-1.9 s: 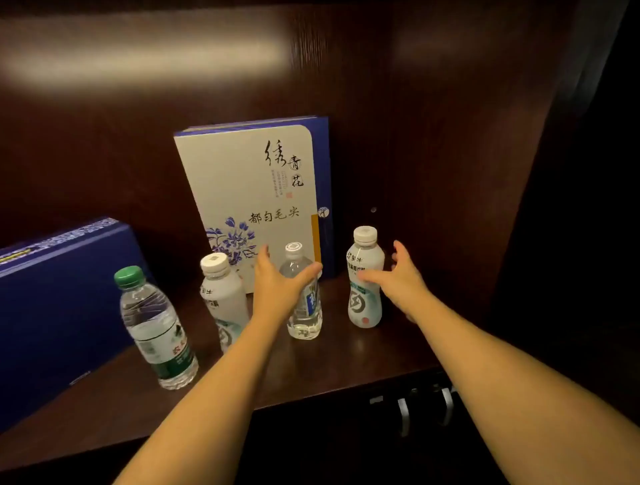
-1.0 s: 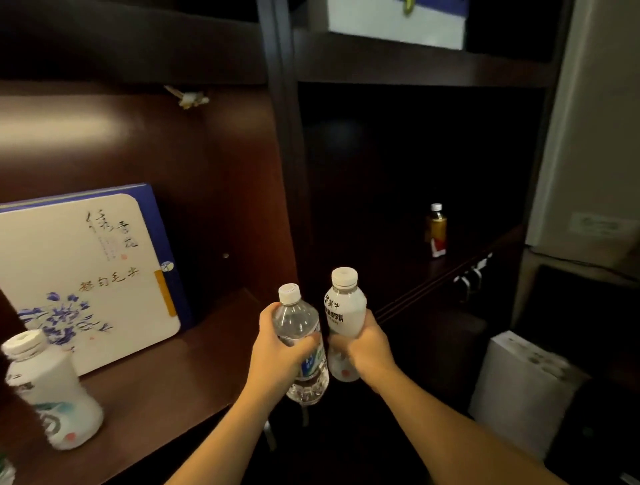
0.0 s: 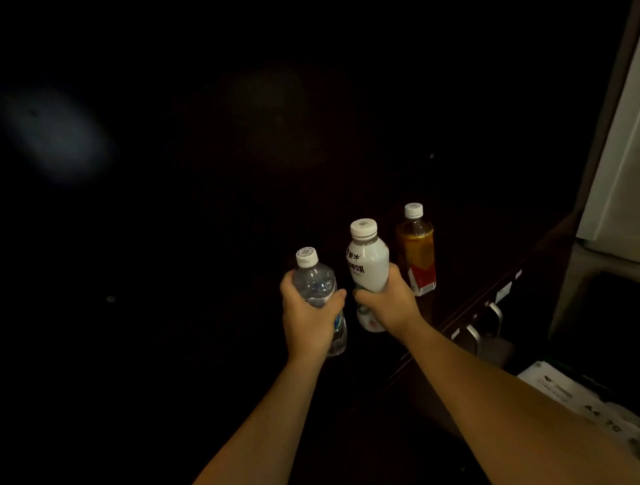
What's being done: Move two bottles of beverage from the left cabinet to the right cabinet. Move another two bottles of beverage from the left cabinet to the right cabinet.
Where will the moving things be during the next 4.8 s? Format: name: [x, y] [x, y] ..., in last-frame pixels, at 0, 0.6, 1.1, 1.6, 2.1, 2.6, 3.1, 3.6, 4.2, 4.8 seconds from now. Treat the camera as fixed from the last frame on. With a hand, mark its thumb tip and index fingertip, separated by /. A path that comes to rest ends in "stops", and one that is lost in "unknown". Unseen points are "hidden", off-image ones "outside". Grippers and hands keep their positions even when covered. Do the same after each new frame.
green-capped water bottle: hidden hidden hidden hidden hidden hidden outside [173, 372] [172, 397] [172, 397]
white drink bottle with teal label: outside outside outside outside outside outside [207, 453] [261, 339] [266, 337] [266, 337]
left hand: [346, 291]/[301, 268] [281, 377]/[212, 330] unknown
right hand: [355, 295]/[373, 269] [325, 325]/[355, 281] outside outside outside unknown

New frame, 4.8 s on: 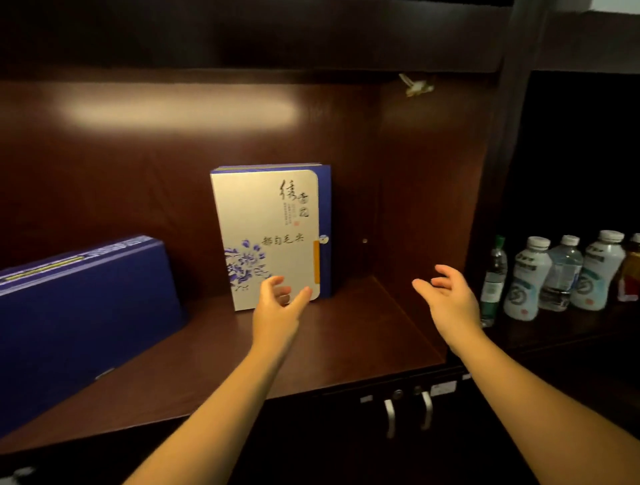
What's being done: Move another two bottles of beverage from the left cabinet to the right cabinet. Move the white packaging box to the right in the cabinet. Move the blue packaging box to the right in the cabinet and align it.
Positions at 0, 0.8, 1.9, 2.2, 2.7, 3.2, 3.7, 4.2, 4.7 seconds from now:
white box with blue flowers: [273, 236] [273, 228] [300, 267] [302, 267] [309, 268] [301, 274] stops
dark blue gift box: [85, 328] [85, 328] [85, 328] [85, 328] [85, 328] [85, 328] [85, 328] [85, 328] [31, 359]
left hand: [309, 286]/[286, 277] [254, 287]/[239, 279] [261, 345]/[242, 329] [263, 346]/[245, 331] [261, 350]/[239, 335] [241, 358]/[209, 334] outside outside outside
right hand: [416, 278]/[434, 264] [305, 283]/[313, 267] [341, 340]/[352, 320] [343, 341]/[354, 321] [344, 342]/[354, 323] [354, 341]/[388, 310] [129, 432]/[165, 368] outside/[24, 347] outside/[47, 357]

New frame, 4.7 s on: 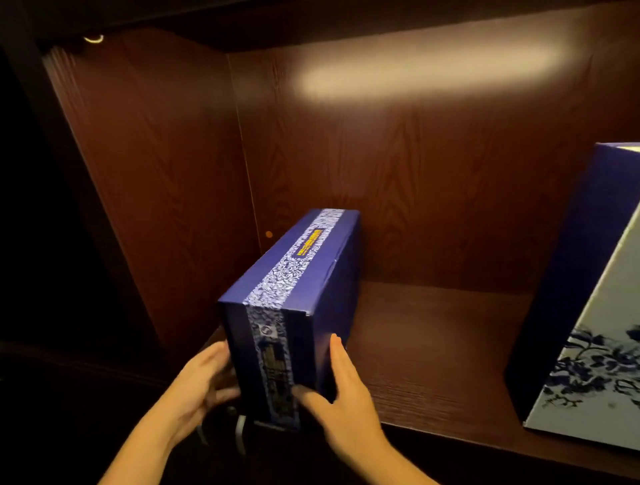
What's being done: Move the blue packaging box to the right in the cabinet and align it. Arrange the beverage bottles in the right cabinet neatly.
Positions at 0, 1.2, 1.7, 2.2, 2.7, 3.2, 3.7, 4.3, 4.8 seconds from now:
dark blue gift box: [295, 315] [335, 303] [325, 322] [368, 328] [391, 326] [410, 334] [448, 381] [448, 381] hidden
left hand: [234, 343]/[250, 344] [275, 295]/[270, 290] [267, 336]/[248, 324] [299, 345]/[273, 332] [318, 341]/[294, 332] [338, 343]/[281, 332] [607, 391]/[529, 324] outside outside
right hand: [293, 390]/[335, 329] [435, 340]/[417, 338] [446, 377]/[458, 363] [511, 395]/[518, 405] [533, 391]/[536, 415] [567, 388]/[575, 395] outside outside outside

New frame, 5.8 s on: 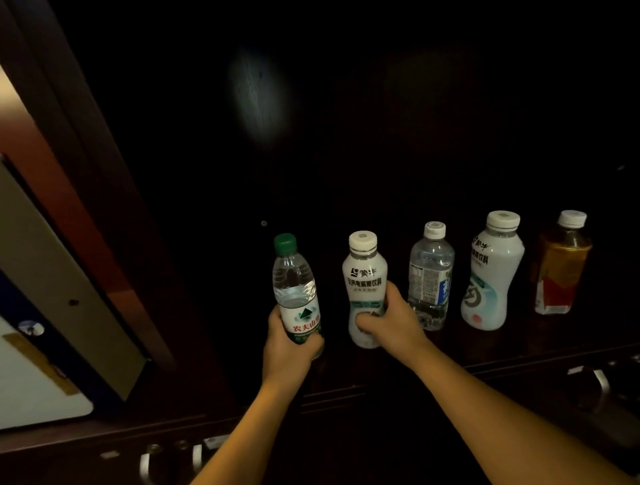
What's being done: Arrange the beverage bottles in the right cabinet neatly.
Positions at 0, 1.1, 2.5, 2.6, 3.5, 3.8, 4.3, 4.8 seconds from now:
left hand: [323, 335]/[292, 300] [322, 347]/[272, 316] [447, 316]/[420, 277] [444, 316]/[419, 278] [450, 318]/[417, 278] [452, 319]/[419, 279] [455, 334]/[408, 294] [315, 341]/[260, 316]
right hand: [356, 319]/[365, 287] [353, 335]/[375, 297] [475, 309]/[483, 282] [474, 308]/[483, 281] [528, 292]/[569, 262] [531, 296]/[560, 272] [551, 298]/[593, 273] [421, 321]/[438, 290]

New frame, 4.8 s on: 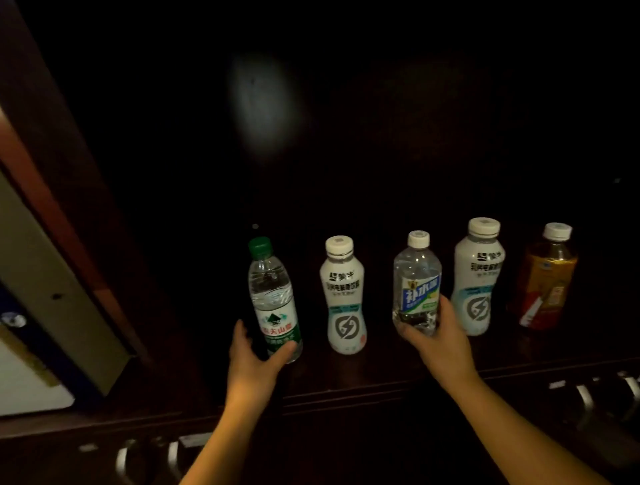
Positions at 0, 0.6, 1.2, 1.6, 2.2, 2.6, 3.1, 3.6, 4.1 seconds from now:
clear bottle with white cap and blue label: [417, 286] [384, 292] stops
white drink bottle with teal label: [477, 277] [477, 277] [477, 277] [477, 277] [473, 276] [430, 285] [422, 286] stops
green-capped water bottle: [274, 302] [298, 294] stops
amber tea bottle: [547, 278] [547, 278] [547, 278] [544, 276] [543, 275] [543, 275] [543, 275] [513, 281] [466, 285]
left hand: [292, 345]/[241, 318] [323, 335]/[297, 314] [402, 380]/[374, 347] [422, 333]/[399, 316] [314, 341]/[288, 319] stops
right hand: [398, 328]/[416, 298] [366, 333]/[384, 298] [536, 310]/[558, 298] [524, 301]/[542, 282] [465, 321]/[484, 287] [419, 329]/[430, 305] [486, 305]/[505, 295] [488, 310]/[510, 291] [445, 318]/[471, 288]

